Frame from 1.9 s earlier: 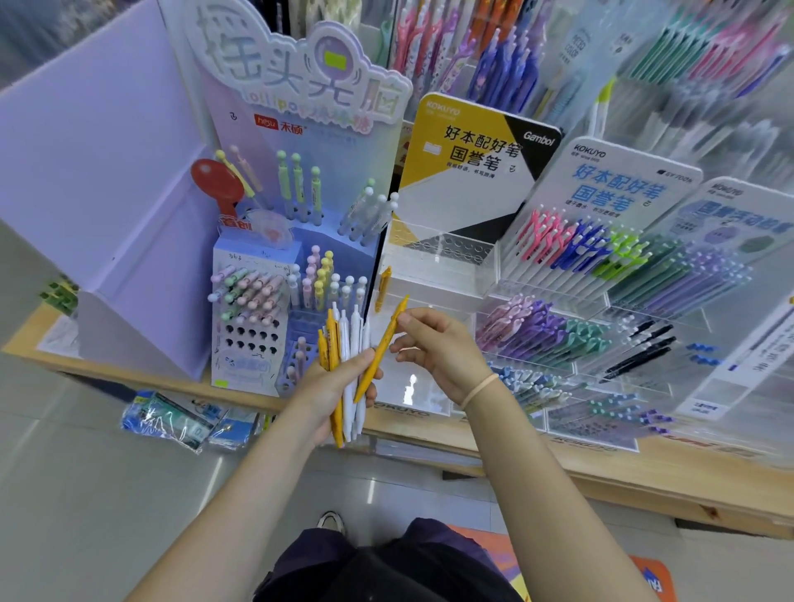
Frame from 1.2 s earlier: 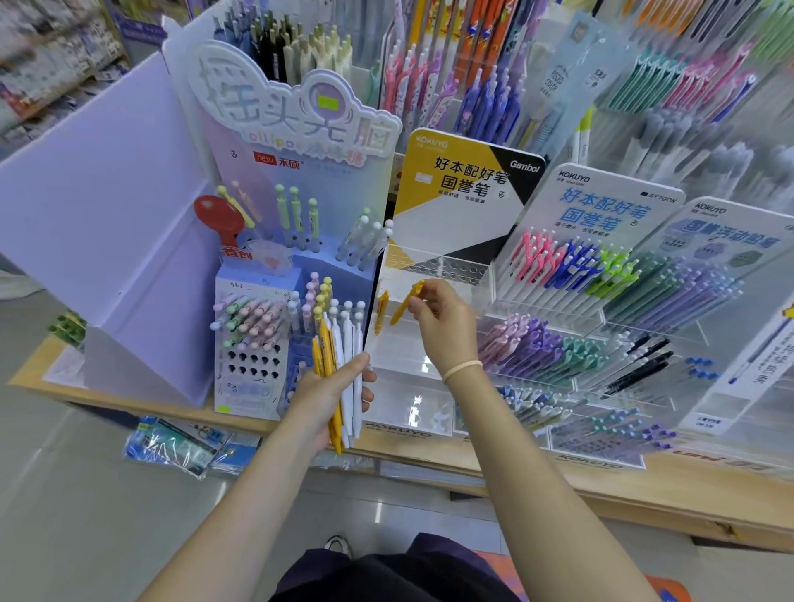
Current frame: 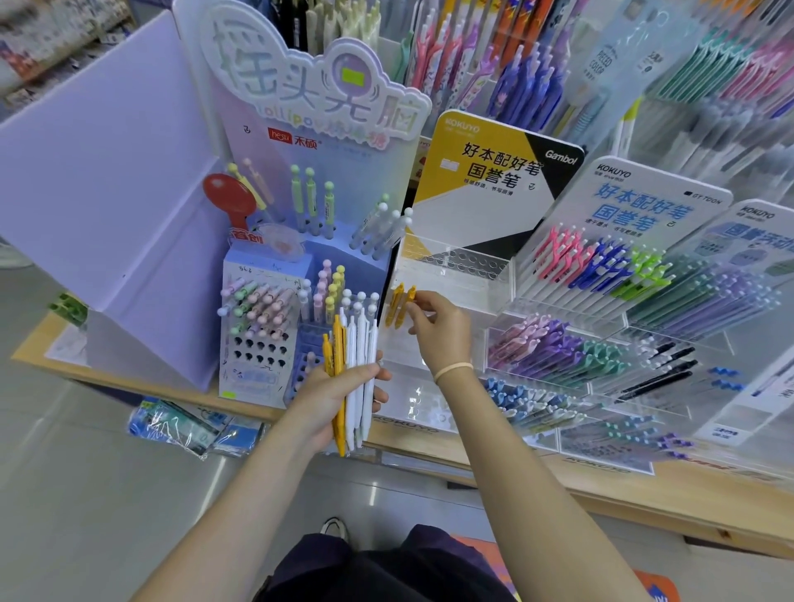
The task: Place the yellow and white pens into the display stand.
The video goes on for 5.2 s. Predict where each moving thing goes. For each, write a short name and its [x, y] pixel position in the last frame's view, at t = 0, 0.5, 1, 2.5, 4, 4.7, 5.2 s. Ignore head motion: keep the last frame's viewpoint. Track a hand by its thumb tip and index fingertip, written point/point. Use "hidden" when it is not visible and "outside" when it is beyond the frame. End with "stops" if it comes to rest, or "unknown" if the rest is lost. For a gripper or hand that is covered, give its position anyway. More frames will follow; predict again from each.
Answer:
first bunch of yellow and white pens: [351, 379] [361, 382] [343, 434] [336, 434] [356, 439] [352, 423] [354, 425]
white pen: hidden [386, 379] [412, 380] [384, 370] hidden hidden hidden
white pen: hidden hidden hidden hidden [410, 411] [406, 380] [396, 378]
left hand: [376, 368]/[383, 358] [391, 368]/[395, 368] [377, 414]/[376, 418] [367, 413]/[368, 417] [398, 415]/[392, 418] [383, 397]/[376, 408] [389, 412]/[383, 413]
right hand: [408, 302]/[408, 299] [388, 338]/[387, 351] [430, 353]/[421, 357] [395, 367]/[395, 364] [438, 377]/[415, 387] [423, 361]/[408, 370] [413, 366]/[404, 371]

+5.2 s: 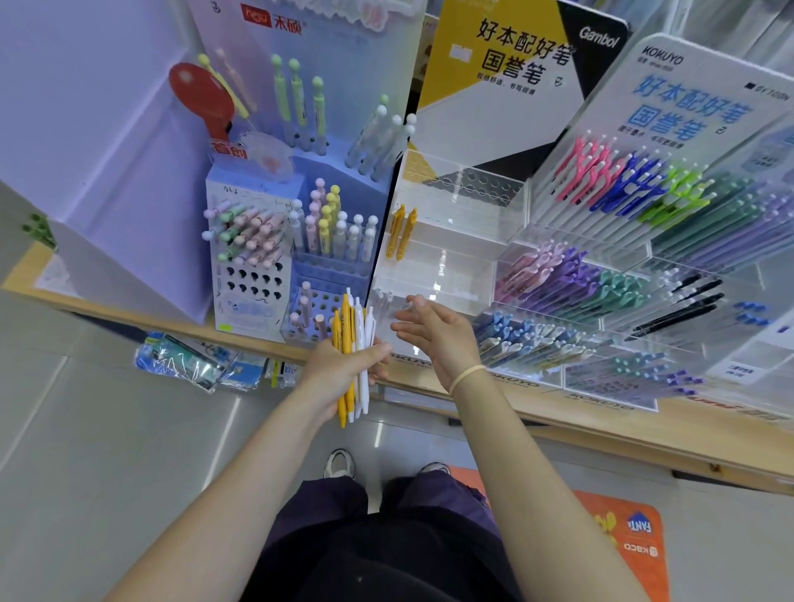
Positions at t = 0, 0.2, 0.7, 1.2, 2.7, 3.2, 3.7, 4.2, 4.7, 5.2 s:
first bunch of yellow and white pens: [352, 356] [351, 356] [348, 355] [382, 369] [355, 365] [355, 365] [355, 362] [370, 358] stops
white pen: hidden hidden hidden hidden [425, 311] [414, 312] [405, 308] hidden hidden hidden
white pen: hidden hidden hidden hidden [373, 344] [374, 348] [379, 346] [401, 347] [442, 304] [428, 313]
left hand: [389, 344]/[383, 346] [386, 341]/[380, 348] [385, 343]/[374, 352] [425, 380]/[422, 361] [382, 351]/[375, 369] [380, 351]/[382, 365] [379, 349]/[390, 346] [401, 343]/[404, 349] [390, 344]/[389, 346] [393, 338]/[393, 340]
right hand: [415, 297]/[406, 304] [406, 291]/[400, 306] [394, 303]/[393, 324] [380, 308]/[379, 318] [441, 302]/[438, 292] [424, 305]/[423, 296] [407, 301]/[407, 305] [426, 319]/[418, 322] [446, 301]/[454, 290] [429, 314]/[429, 304]

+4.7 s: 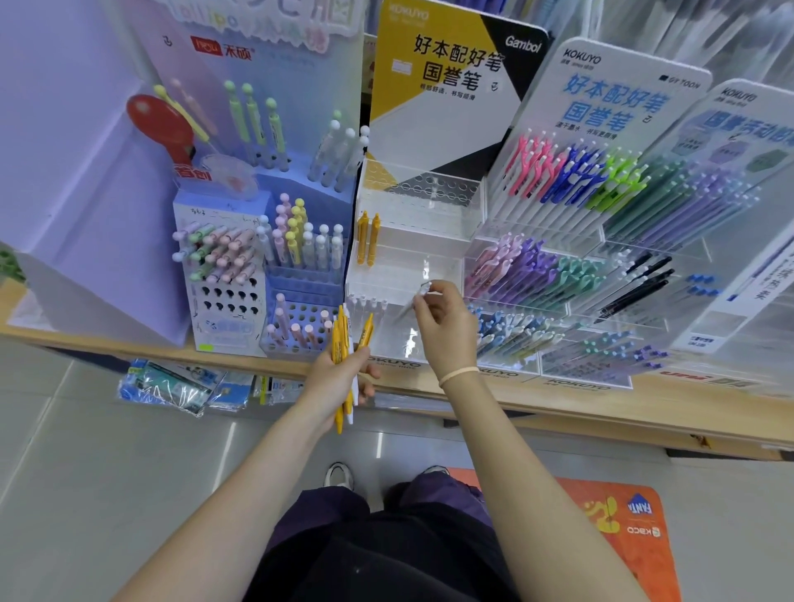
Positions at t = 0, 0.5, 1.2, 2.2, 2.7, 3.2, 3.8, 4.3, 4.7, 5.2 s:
first bunch of yellow and white pens: [346, 366] [342, 363] [357, 356] [349, 328] [327, 300] [329, 303] [325, 306] [364, 340] [358, 366] [352, 366]
yellow pen: [365, 338] [364, 339] [384, 341] [416, 257] [399, 231] [391, 234] [384, 241] stops
white pen: hidden hidden hidden [361, 295] [357, 286] [353, 276] [356, 279] [401, 320] [415, 335] [414, 310]
yellow pen: hidden hidden hidden hidden hidden hidden [328, 284] [379, 319] [368, 345] [370, 340]
white pen: hidden hidden hidden hidden hidden hidden hidden [367, 315] [361, 345] [356, 340]
left hand: [367, 346]/[366, 349] [369, 340]/[369, 343] [384, 337]/[388, 339] [372, 308]/[376, 316] [355, 275]/[368, 287] [353, 282]/[361, 293] [358, 287]/[356, 293] [394, 319]/[398, 329] [381, 342]/[387, 343] [370, 339]/[383, 341]
right hand: [417, 300]/[424, 289] [403, 315]/[402, 305] [413, 313]/[402, 318] [445, 247]/[439, 241] [416, 221]/[411, 217] [406, 224]/[402, 220] [401, 236]/[399, 251] [412, 292]/[419, 296] [439, 318]/[438, 315] [426, 307]/[425, 300]

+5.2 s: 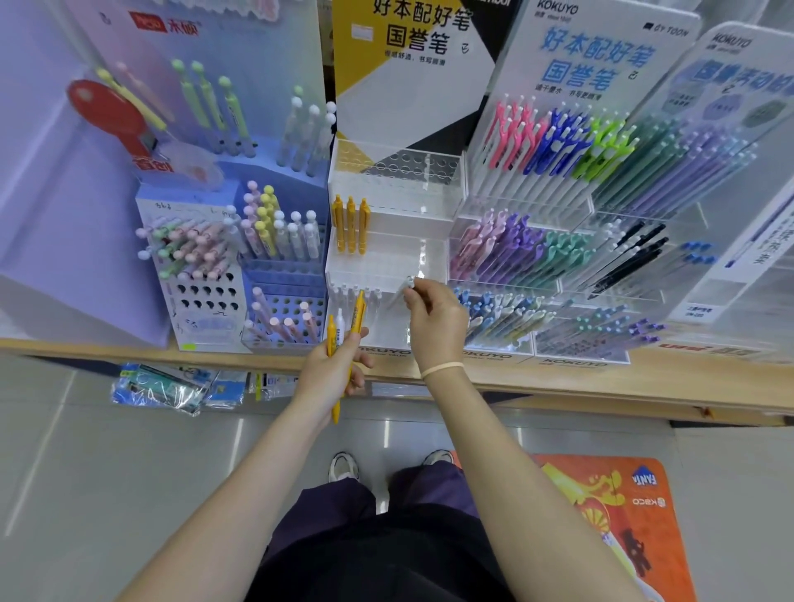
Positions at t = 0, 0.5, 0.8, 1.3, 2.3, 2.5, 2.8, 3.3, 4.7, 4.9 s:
first bunch of yellow and white pens: [337, 357] [329, 360] [332, 361] [329, 315] [323, 300] [323, 300] hidden hidden hidden hidden
yellow pen: [355, 329] [347, 334] [356, 331] [403, 234] [373, 227] stops
white pen: [340, 330] [331, 329] [338, 328] [337, 311] [335, 276] [340, 276] [364, 286] [400, 312] [395, 306] [390, 306]
yellow pen: hidden hidden hidden hidden [317, 304] [319, 303] [332, 309] [349, 340] [350, 362] [357, 359]
left hand: [354, 328]/[369, 330] [350, 330]/[362, 329] [356, 326]/[373, 330] [356, 275]/[362, 289] [341, 261]/[356, 266] [345, 260]/[360, 267] [367, 268]/[379, 282] [384, 315]/[390, 334] [351, 314]/[381, 336] [358, 332]/[384, 336]
right hand: [411, 292]/[409, 285] [394, 301]/[396, 305] [390, 301]/[380, 309] [425, 217]/[425, 217] [383, 221]/[386, 221] [387, 217]/[387, 224] [378, 254]/[375, 265] [429, 278]/[410, 274] [405, 292]/[395, 294] [404, 288]/[400, 295]

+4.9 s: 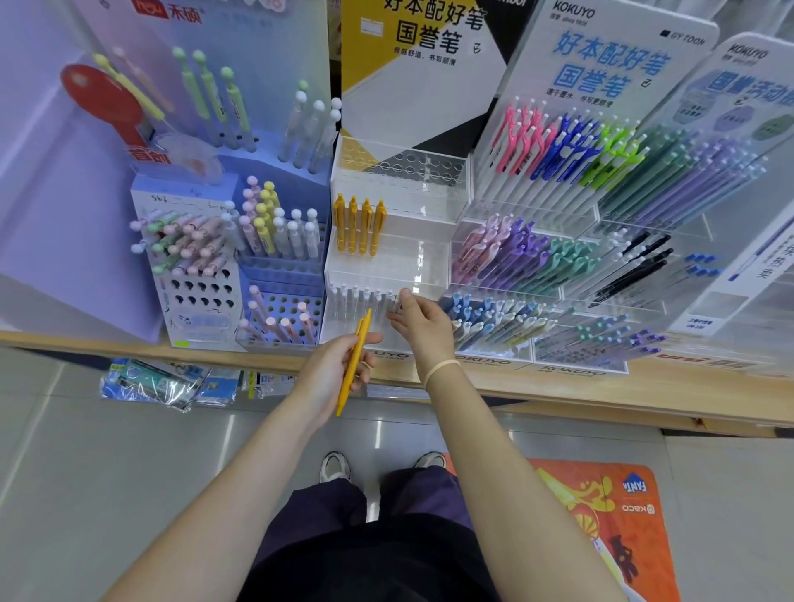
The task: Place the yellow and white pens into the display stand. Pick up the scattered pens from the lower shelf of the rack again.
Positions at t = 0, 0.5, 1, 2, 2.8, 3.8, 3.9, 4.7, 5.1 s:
yellow pen: [354, 362] [371, 315] [413, 203] [385, 228] hidden hidden hidden hidden hidden
second bunch of yellow and white pens: hidden hidden hidden hidden hidden [724, 420] [724, 420] [673, 392] [672, 401]
left hand: [356, 335]/[382, 340] [377, 306]/[393, 302] [373, 251]/[364, 195] [368, 251]/[361, 194] [522, 341]/[509, 314] [687, 441]/[666, 422] [672, 424]/[652, 402] [670, 379]/[630, 358] [668, 386]/[645, 365]
right hand: [404, 292]/[399, 299] [393, 275]/[387, 286] [432, 192]/[431, 185] [391, 218]/[395, 215] [570, 340]/[560, 334] [700, 452]/[708, 441] [680, 431]/[697, 420] [665, 401]/[692, 386] [683, 398]/[694, 387]

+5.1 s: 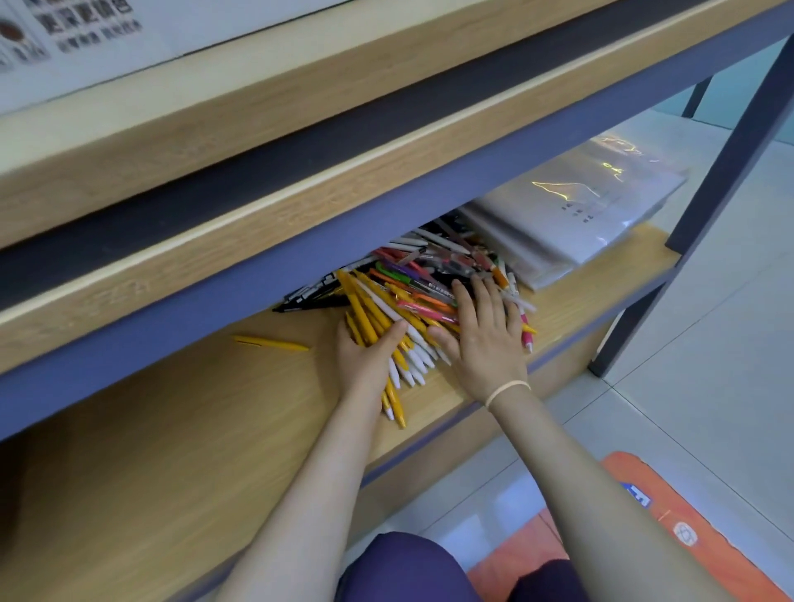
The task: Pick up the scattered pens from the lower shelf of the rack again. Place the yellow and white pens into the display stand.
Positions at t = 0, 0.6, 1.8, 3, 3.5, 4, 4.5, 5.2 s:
second bunch of yellow and white pens: [378, 348] [356, 376] hidden hidden hidden hidden hidden hidden
left hand: [404, 317]/[362, 314] [371, 351]/[359, 339] unknown

